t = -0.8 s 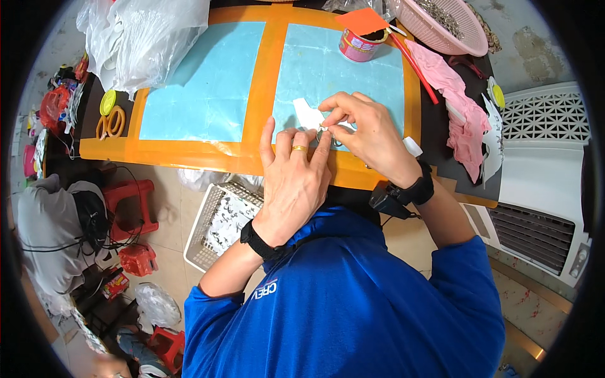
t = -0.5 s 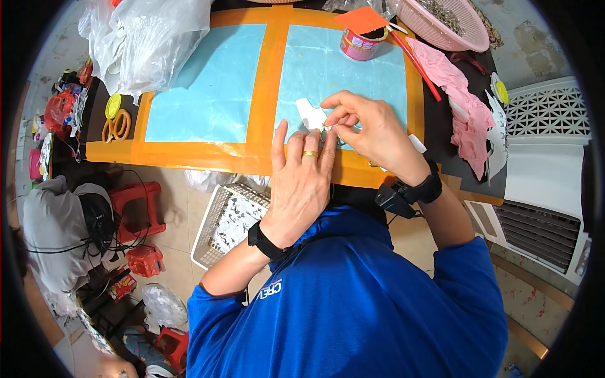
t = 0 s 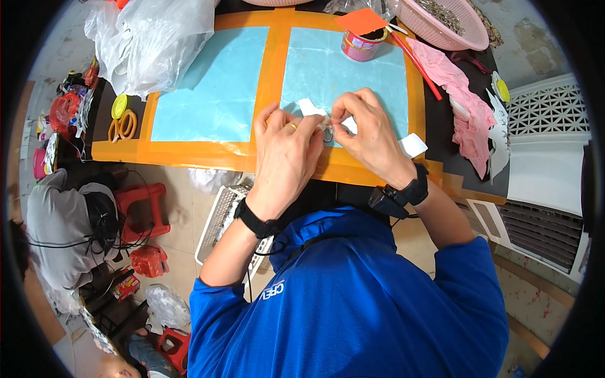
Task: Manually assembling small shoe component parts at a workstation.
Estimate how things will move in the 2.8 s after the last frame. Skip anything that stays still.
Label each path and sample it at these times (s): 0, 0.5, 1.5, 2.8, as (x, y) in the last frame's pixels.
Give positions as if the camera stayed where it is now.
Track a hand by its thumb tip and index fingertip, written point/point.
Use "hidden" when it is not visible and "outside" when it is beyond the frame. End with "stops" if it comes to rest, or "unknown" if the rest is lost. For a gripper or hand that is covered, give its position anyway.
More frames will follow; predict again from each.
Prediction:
left hand: (314, 136)/(321, 117) (318, 129)/(319, 123) (317, 121)/(314, 119) (312, 132)/(322, 117)

